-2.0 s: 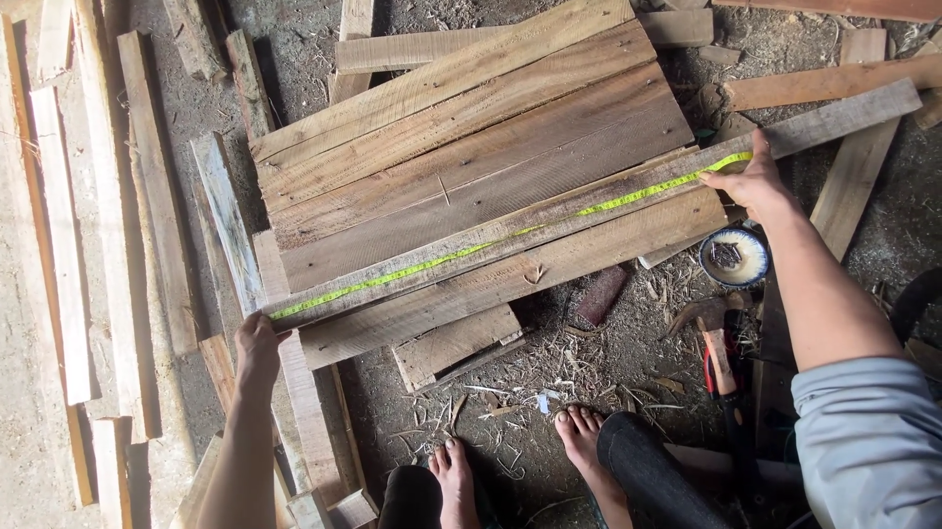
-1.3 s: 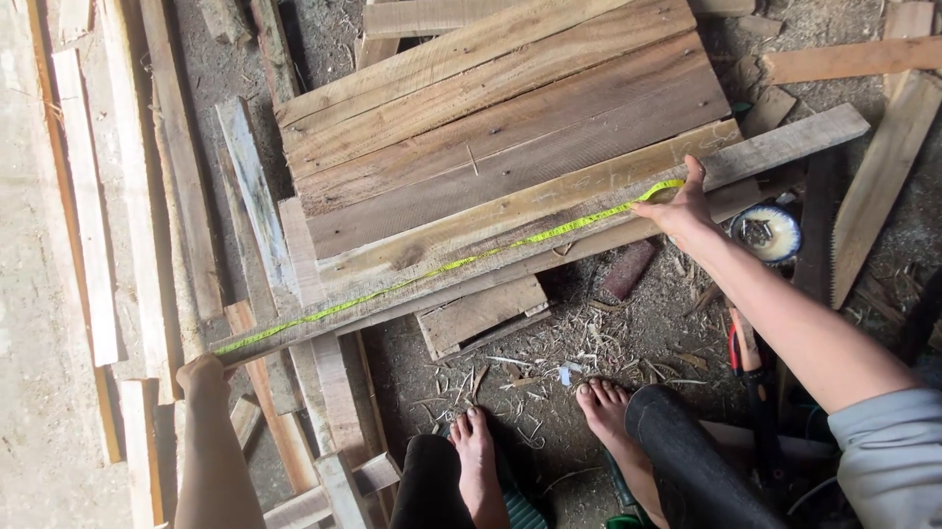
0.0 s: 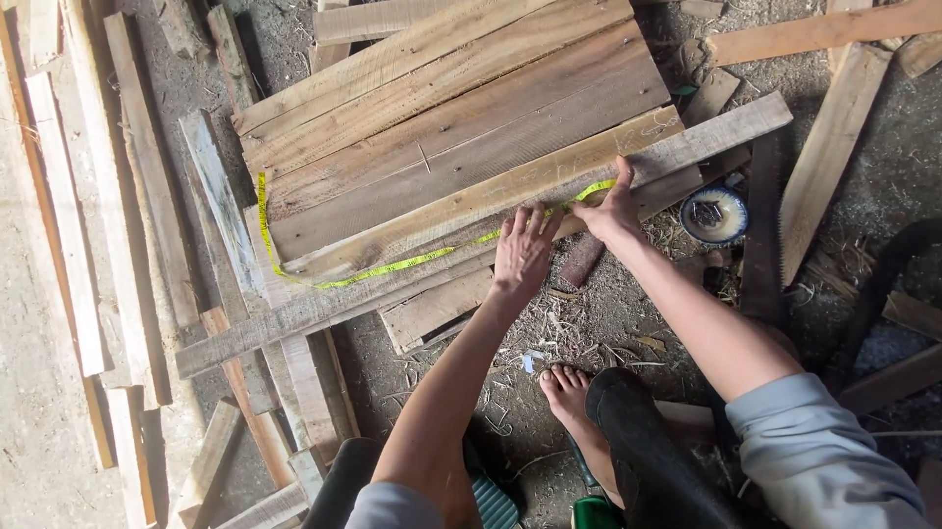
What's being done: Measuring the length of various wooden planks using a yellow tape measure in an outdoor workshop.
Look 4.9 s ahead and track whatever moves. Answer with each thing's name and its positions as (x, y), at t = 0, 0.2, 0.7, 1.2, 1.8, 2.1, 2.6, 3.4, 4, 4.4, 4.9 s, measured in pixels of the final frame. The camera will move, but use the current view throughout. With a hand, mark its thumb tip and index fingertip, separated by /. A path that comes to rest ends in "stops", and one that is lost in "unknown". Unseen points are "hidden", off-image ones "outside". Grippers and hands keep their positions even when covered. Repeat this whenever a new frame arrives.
right hand: (566, 201)/(618, 153) (568, 200)/(619, 152) (570, 204)/(621, 154) (626, 187)/(659, 157) (735, 226)/(741, 222) (718, 218)/(721, 214) (728, 208)/(727, 216) (600, 220)/(599, 211) (579, 216)/(578, 214) stops

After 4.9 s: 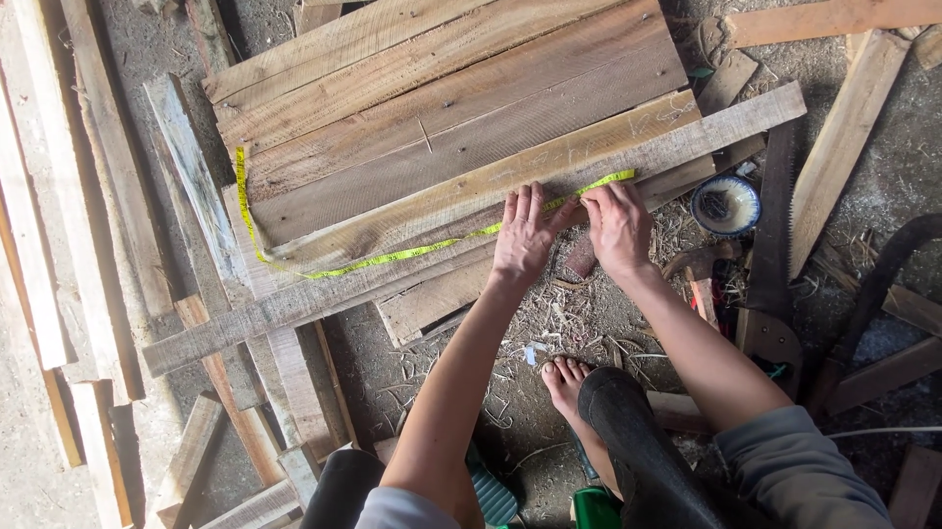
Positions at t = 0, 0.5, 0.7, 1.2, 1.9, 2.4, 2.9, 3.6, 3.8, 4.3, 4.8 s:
yellow tape measure: (380, 260) (380, 260) (380, 260) (380, 260) (380, 260) (380, 260) (346, 284) (335, 270) (334, 269) (333, 276) (332, 278)
small metal nail: (580, 198) (587, 221) (590, 230) (588, 197) (584, 199) (591, 274) (597, 286) (668, 263) (670, 252) hidden hidden
left hand: (535, 233)/(574, 195) (530, 233)/(573, 193) (533, 235)/(574, 199) (534, 232)/(574, 197) (535, 231)/(574, 198) (537, 232)/(571, 201) (496, 258)/(513, 244) (444, 278)/(449, 265) (438, 281)/(446, 263) (453, 279)/(451, 274) (455, 278)/(458, 278)
right hand: (587, 199)/(587, 197) (600, 262)/(597, 262) (594, 232)/(595, 237) (590, 199)/(592, 197) (589, 201)/(589, 199) (594, 271)/(595, 271) (600, 287)/(599, 286) (660, 279)/(663, 276) (677, 256)/(678, 254) (705, 196)/(725, 173) (561, 276)/(555, 260)

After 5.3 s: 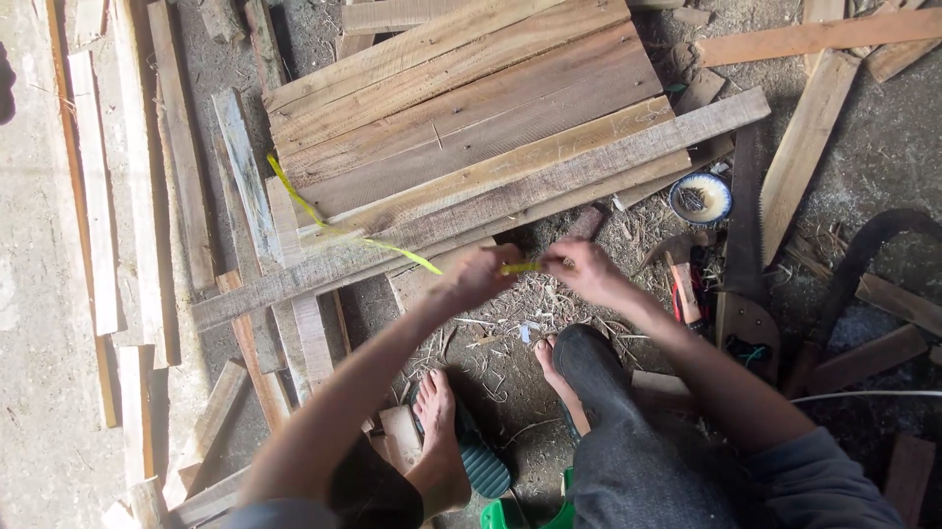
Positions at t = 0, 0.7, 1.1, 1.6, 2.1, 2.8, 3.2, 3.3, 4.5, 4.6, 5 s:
yellow tape measure: (375, 244) (439, 222) (427, 239) (427, 245) (433, 244) (421, 236) (411, 238) (410, 236) (438, 232) stops
left hand: (510, 275)/(513, 261) (232, 287)/(237, 287) (232, 306)/(239, 303) (238, 310)/(240, 310) (248, 303)/(246, 306) (201, 294)/(215, 295) (194, 297)/(198, 286) (188, 293)/(191, 284) (251, 294)/(247, 296) stops
right hand: (545, 265)/(545, 263) (591, 166)/(590, 170) (588, 188)/(588, 188) (585, 183)/(590, 183) (589, 182)/(593, 181) stops

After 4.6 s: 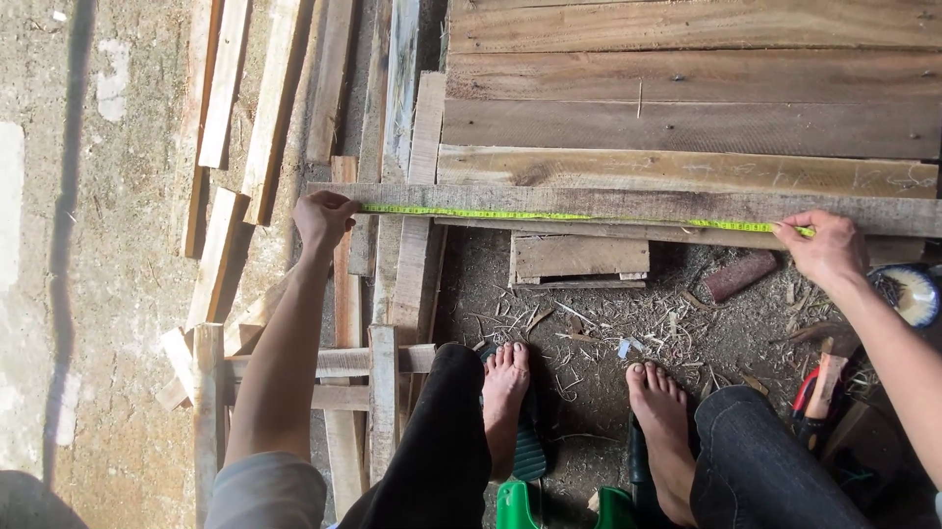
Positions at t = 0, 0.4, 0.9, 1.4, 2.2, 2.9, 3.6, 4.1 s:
yellow tape measure: (574, 217) (572, 216) (566, 221) (561, 220) (531, 227) (533, 231) (548, 233) (551, 217)
left hand: (357, 204)/(352, 206) (354, 205)/(349, 206) (358, 210)/(348, 209) (348, 208)/(339, 208) (299, 213)/(294, 215) (297, 210)/(293, 211) (306, 207)/(306, 206) (318, 206)/(320, 212)
right hand: (782, 230)/(789, 230) (779, 228)/(786, 230) (785, 236)/(789, 234) (787, 235)/(789, 232) (636, 406)/(631, 376) (795, 243)/(795, 239) (799, 245)/(806, 242) (796, 235)/(798, 231)

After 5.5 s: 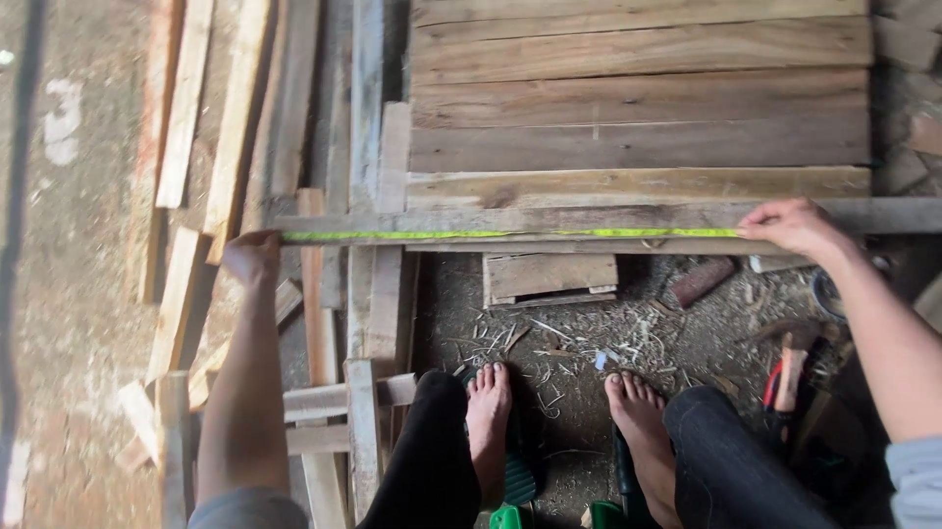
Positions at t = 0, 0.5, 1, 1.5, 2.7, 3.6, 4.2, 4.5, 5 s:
yellow tape measure: (512, 232) (501, 239) (503, 238) (505, 238) (506, 236) (498, 237) (514, 244) (516, 251) (557, 202)
long narrow grey wooden plank: (626, 222) (626, 222) (626, 222) (626, 222) (626, 222) (626, 222) (626, 222) (615, 228) (646, 196)
left hand: (272, 238)/(270, 235) (273, 244)/(271, 241) (272, 245)/(270, 241) (272, 243)/(270, 242) (267, 239)/(267, 242) (268, 236)/(266, 242) (262, 246)/(267, 239) (265, 245)/(264, 240) (301, 214)/(298, 205)
right hand: (740, 235)/(743, 229) (743, 227)/(742, 228) (743, 229)/(742, 228) (744, 226)/(744, 229) (740, 225)/(743, 227) (741, 227)/(740, 231) (784, 237)/(788, 230) (777, 260)/(777, 261) (830, 195)/(828, 198)

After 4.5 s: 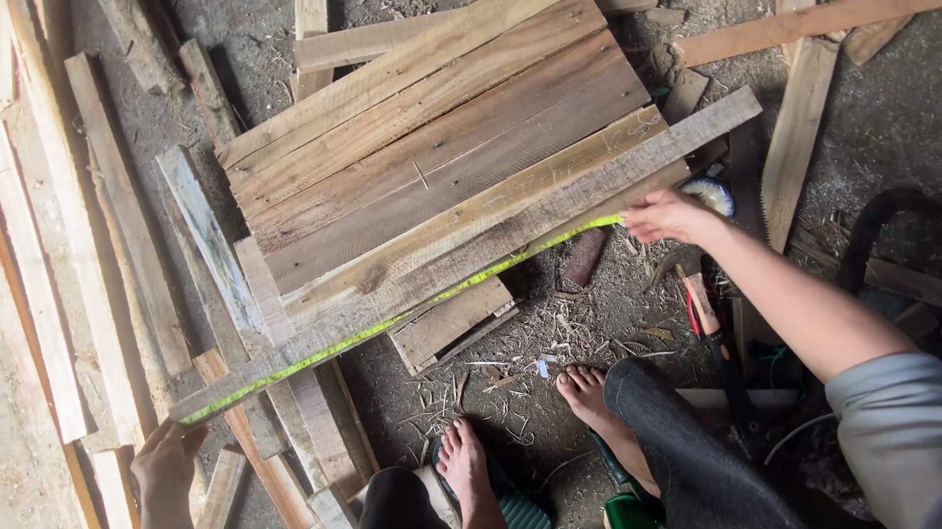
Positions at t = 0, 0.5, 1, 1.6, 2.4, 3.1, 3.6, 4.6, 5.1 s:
yellow tape measure: (412, 312) (422, 254) (445, 294) (460, 272) (496, 278) (519, 259) (511, 274) (518, 252) (518, 255)
long narrow grey wooden plank: (474, 256) (495, 213) (501, 206) stops
left hand: (179, 421)/(178, 415) (201, 374)/(197, 367) (210, 396)/(204, 396) (230, 387)/(235, 386) (279, 361)/(281, 360) (283, 363)/(286, 362) (295, 357)/(300, 355) (296, 357)/(298, 357) (297, 360)/(295, 363)
right hand: (625, 215)/(629, 214) (629, 147)/(630, 149) (662, 195)/(656, 187) (674, 180)/(674, 174) (686, 177)/(689, 174) (684, 162)/(690, 157) (698, 182)/(689, 176) (693, 166)/(692, 168) (688, 169)/(690, 174)

